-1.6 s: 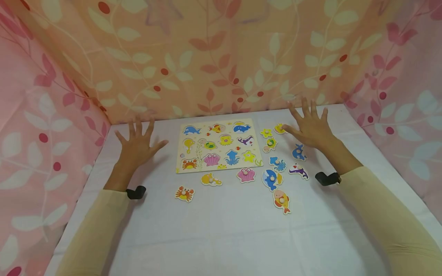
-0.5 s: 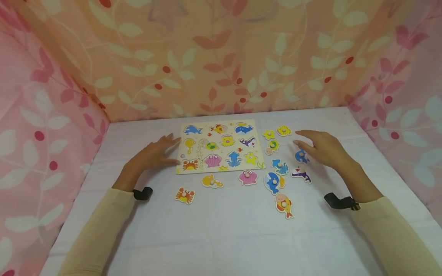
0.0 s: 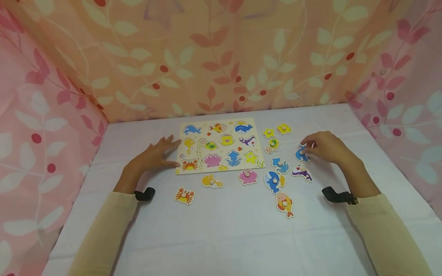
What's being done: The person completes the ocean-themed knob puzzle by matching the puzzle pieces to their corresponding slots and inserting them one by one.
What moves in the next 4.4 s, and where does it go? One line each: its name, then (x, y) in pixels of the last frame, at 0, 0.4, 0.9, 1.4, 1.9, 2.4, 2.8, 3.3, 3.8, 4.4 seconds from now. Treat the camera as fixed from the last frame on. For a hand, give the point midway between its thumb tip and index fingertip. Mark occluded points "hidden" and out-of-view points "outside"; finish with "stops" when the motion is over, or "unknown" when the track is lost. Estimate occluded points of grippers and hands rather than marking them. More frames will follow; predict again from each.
light blue shark puzzle piece: (302, 154) (302, 155) (301, 156) (301, 156) (299, 155) (296, 151) (297, 153) (297, 154) (296, 151) (285, 142)
right hand: (302, 150) (303, 154) (301, 155) (301, 155) (301, 154) (298, 150) (299, 154) (298, 153) (298, 151) (287, 141)

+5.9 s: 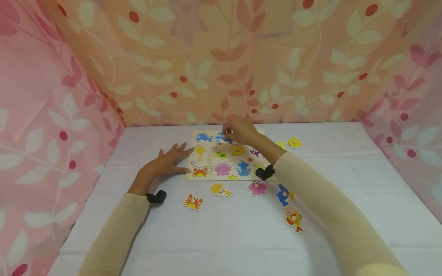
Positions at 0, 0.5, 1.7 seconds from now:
light blue shark puzzle piece: (224, 137) (213, 139) (202, 137)
right hand: (221, 138) (211, 138) (199, 135)

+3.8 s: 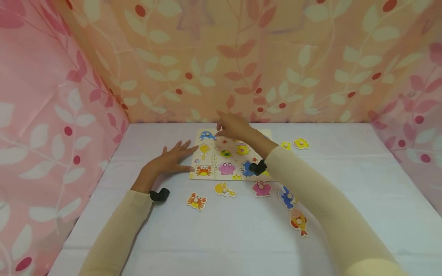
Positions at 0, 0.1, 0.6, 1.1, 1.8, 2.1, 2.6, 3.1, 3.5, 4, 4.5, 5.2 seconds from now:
pink shell puzzle piece: (262, 189) (262, 189) (262, 189) (262, 189) (262, 189) (262, 189) (261, 189) (262, 189) (262, 189) (261, 190) (260, 187) (256, 181)
right hand: (215, 135) (219, 136) (235, 147) (250, 161) (262, 181) (262, 186) (261, 190) (260, 190) (260, 190) (260, 189) (259, 187) (256, 182)

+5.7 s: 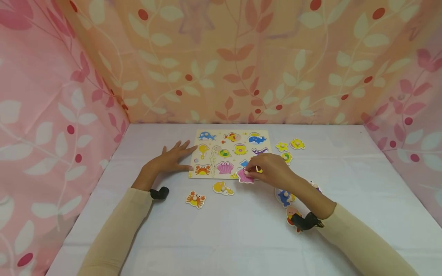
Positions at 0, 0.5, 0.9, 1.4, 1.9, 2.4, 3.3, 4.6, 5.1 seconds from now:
pink shell puzzle piece: (246, 175) (235, 169) (230, 169) (226, 168) stops
right hand: (246, 175) (234, 170) (228, 169) (225, 168) (222, 167) (221, 168) (234, 166) (276, 186) (284, 194)

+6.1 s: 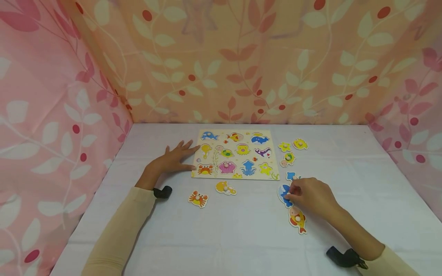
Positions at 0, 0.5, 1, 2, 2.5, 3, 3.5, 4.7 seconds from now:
blue whale puzzle piece: (287, 195) (286, 194) (284, 191) (277, 171) (273, 159) (269, 152) (264, 145) (259, 139)
right hand: (287, 200) (287, 198) (286, 195) (280, 173) (276, 161) (271, 153) (266, 146) (259, 139)

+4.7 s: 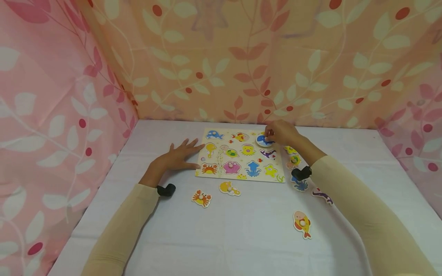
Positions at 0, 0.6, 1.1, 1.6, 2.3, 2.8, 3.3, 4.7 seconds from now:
right hand: (265, 140) (264, 140) (264, 140) (264, 140) (253, 155) (239, 175) (229, 190) (226, 187)

